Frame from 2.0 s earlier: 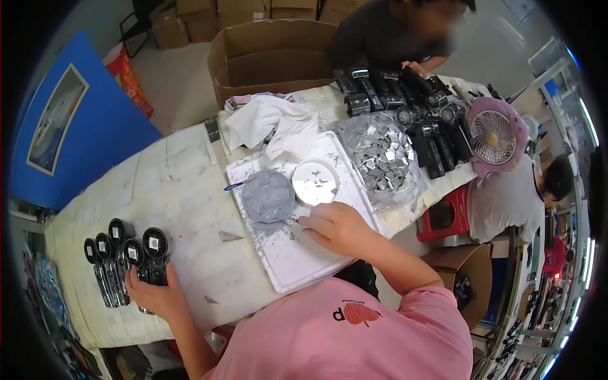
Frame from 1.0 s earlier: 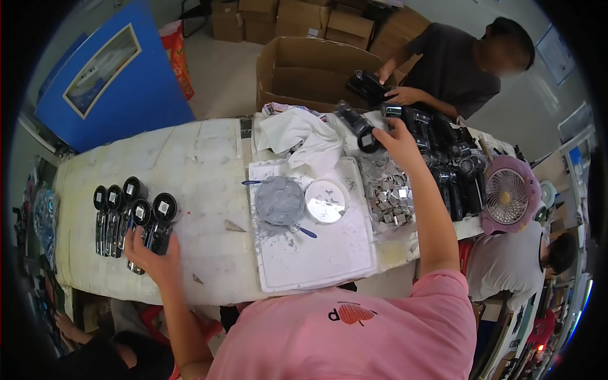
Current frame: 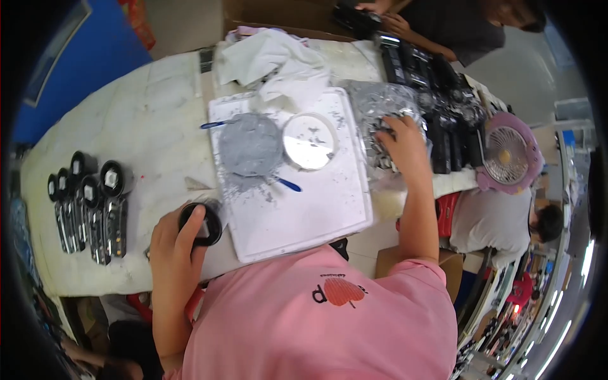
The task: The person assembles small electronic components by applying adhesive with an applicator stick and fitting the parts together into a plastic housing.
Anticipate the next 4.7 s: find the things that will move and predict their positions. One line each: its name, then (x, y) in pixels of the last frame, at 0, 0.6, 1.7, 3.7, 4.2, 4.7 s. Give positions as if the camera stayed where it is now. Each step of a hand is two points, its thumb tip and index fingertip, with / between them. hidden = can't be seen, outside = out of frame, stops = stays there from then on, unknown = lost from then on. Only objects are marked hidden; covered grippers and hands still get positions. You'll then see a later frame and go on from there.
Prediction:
black plastic handheld fan housing: (188, 231) (173, 221) (165, 228) (166, 220) stops
blue-handled applicator stick: (285, 182) (285, 182) (284, 181) (226, 199) (286, 167) (297, 171)
small square metal plate: hidden (394, 155) (183, 218) (185, 203) hidden hidden
left hand: (199, 245)/(200, 209) (198, 231)/(201, 199) (189, 225)/(183, 211) (190, 215)/(171, 207) (196, 204)/(195, 195) (198, 209)/(195, 194)
right hand: (384, 133)/(388, 121) (381, 144)/(378, 136) (286, 179)/(276, 159) (247, 213)/(234, 206) (294, 178)/(287, 167) (306, 185)/(308, 184)

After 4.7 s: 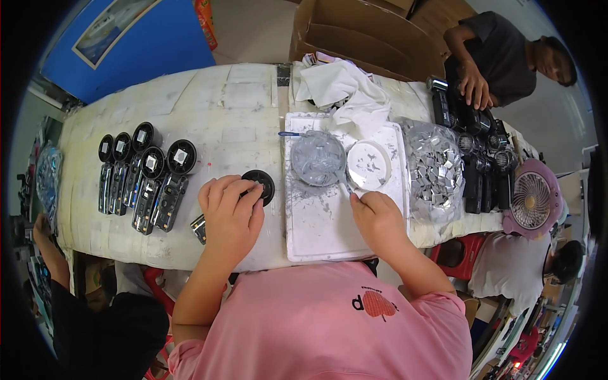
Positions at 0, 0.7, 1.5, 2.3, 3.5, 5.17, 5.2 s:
black plastic handheld fan housing: (237, 201) (237, 204) (220, 206) (181, 206) (183, 212) stops
black plastic handheld fan housing: hidden hidden hidden hidden (281, 195) (238, 231) (239, 230)
blue-handled applicator stick: (349, 190) (329, 203) (326, 188) (342, 196) stops
small square metal plate: hidden (255, 190) (234, 191) (189, 188) stops
left hand: (256, 204)/(259, 190) (258, 212)/(244, 181) (239, 213)/(209, 182) (191, 217)/(158, 188) (257, 201)/(213, 165) (252, 236)/(243, 235) (251, 236)/(242, 236)
right hand: (355, 203)/(357, 202) (340, 213)/(334, 203) (335, 200)/(329, 193) (409, 163)/(419, 167) (330, 229)/(326, 196) (270, 227)/(268, 218) (269, 227)/(266, 220)

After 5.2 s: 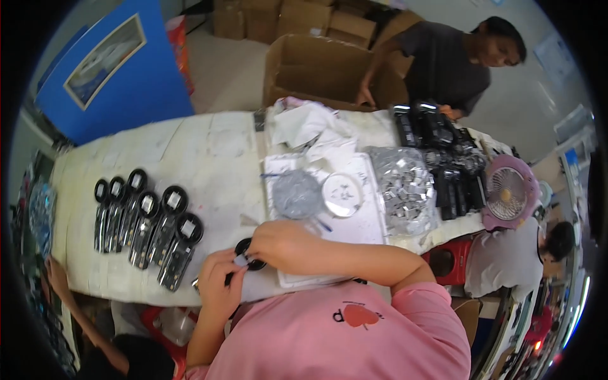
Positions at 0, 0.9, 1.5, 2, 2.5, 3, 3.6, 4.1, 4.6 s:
black plastic handheld fan housing: (181, 250) (181, 250) (181, 250) (181, 250) (181, 250) (181, 250) (181, 250) (181, 250) (174, 238)
black plastic handheld fan housing: (232, 264) (236, 251) (236, 252) (236, 253) (236, 251) (238, 249) (239, 251) (223, 256) (201, 239)
blue-handled applicator stick: (321, 224) (314, 220) (315, 228) (264, 252) (310, 229) (315, 223) (275, 244) (315, 219) (318, 212)
small square metal plate: (240, 260) (241, 243) (240, 247) (245, 247) (256, 238) (255, 239) (254, 239) (236, 242) (213, 222)
left hand: (243, 269)/(236, 269) (242, 254)/(237, 251) (237, 260)/(236, 250) (244, 260)/(227, 248) (252, 250)/(249, 239) (257, 256)/(257, 242) (256, 266)/(231, 231) (238, 267)/(213, 241) (208, 253)/(158, 227)
right hand: (259, 259)/(256, 252) (321, 235)/(324, 227) (325, 239)/(322, 232) (281, 265)/(274, 256) (318, 239)/(315, 230) (326, 234)/(321, 226) (296, 254)/(285, 244) (325, 232)/(317, 224) (328, 223)/(324, 213)

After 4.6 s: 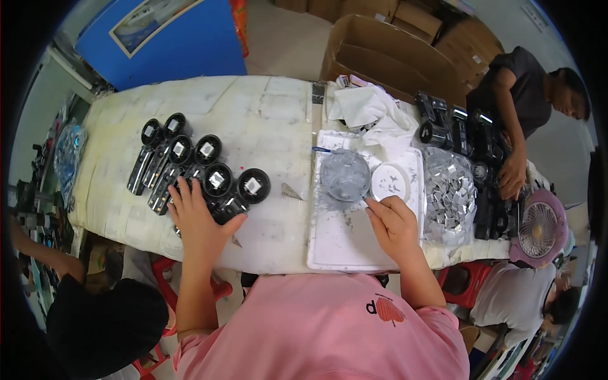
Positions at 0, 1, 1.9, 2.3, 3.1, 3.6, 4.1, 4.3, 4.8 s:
black plastic handheld fan housing: (207, 194) (160, 174) stops
black plastic handheld fan housing: (236, 200) (185, 169) stops
black plastic handheld fan housing: (428, 121) (425, 116) (412, 133) (340, 251) (254, 224) (255, 223) (253, 224) (255, 218) (251, 222)
small square metal plate: (217, 180) (169, 149) stops
small square metal plate: (253, 185) (196, 147) stops
left hand: (239, 216)/(192, 180) (187, 183)/(157, 162) (256, 207)/(233, 172) (304, 266)/(315, 226) (271, 240)/(268, 202) (265, 232)/(263, 222) (258, 234)/(256, 227) (273, 245)/(273, 240) (455, 305)/(449, 281)
right hand: (371, 212)/(370, 201) (422, 142)/(429, 114) (450, 139)/(435, 125) (370, 249)/(355, 226) (437, 188)/(438, 178) (404, 198)/(406, 189) (284, 230)/(280, 225) (284, 233)/(281, 224) (326, 166)/(320, 160)

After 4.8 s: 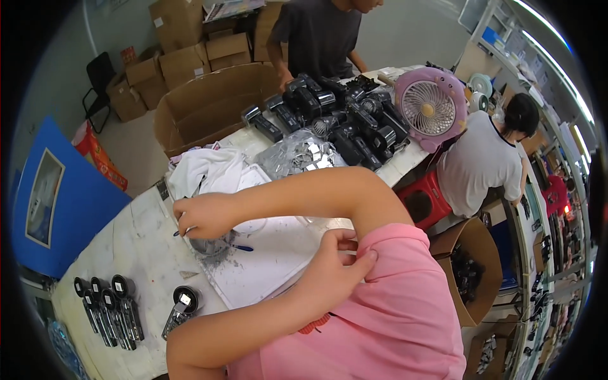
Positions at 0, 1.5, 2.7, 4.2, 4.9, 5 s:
black plastic handheld fan housing: (181, 312) (181, 312) (181, 315) (189, 302) (195, 295) (196, 295)
blue-handled applicator stick: (239, 247) (239, 247) (241, 246) (232, 239) (216, 266) (215, 269)
left hand: (370, 253)/(353, 237) (410, 341)/(418, 325) (208, 313)/(195, 296) (193, 307)/(182, 298) (198, 299)/(183, 292) (198, 298)/(183, 292)
right hand: (191, 238)/(187, 237) (199, 255)/(195, 255) (257, 248)/(253, 242) (248, 241)/(244, 236) (234, 267)/(228, 263) (231, 270)/(224, 267)

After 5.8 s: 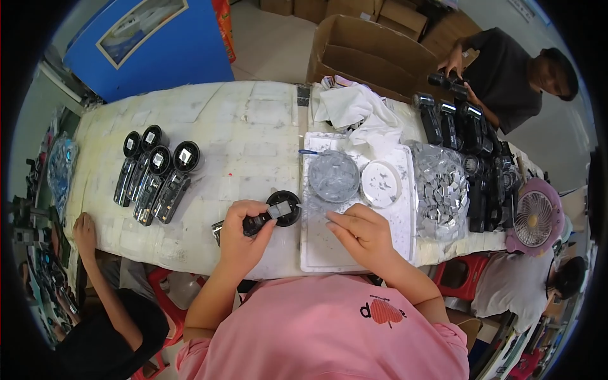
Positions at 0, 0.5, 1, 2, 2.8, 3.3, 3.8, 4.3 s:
black plastic handheld fan housing: (262, 218) (263, 216) (265, 217) (263, 218) (191, 194) (195, 195) (199, 201) (199, 201)
black plastic handheld fan housing: hidden hidden hidden hidden (452, 123) (451, 120) (428, 129) (276, 223)
blue-handled applicator stick: (317, 214) (290, 223) (355, 203) (300, 220) (346, 201) (354, 204) stops
small square metal plate: (185, 156) (185, 156) (185, 156) (185, 156) (199, 176) (203, 176) (210, 175) (210, 175)
left hand: (272, 223)/(256, 212) (270, 223)/(253, 215) (281, 217)/(281, 207) (271, 232)/(263, 206) (197, 197)/(167, 180) (187, 207)/(170, 193) (238, 222)/(242, 212) (248, 231)/(217, 179)
right hand: (330, 228)/(330, 216) (306, 244)/(296, 231) (361, 218)/(359, 206) (320, 237)/(309, 227) (347, 219)/(351, 213) (449, 133)/(454, 112) (437, 154)/(405, 133) (358, 231)/(366, 201)

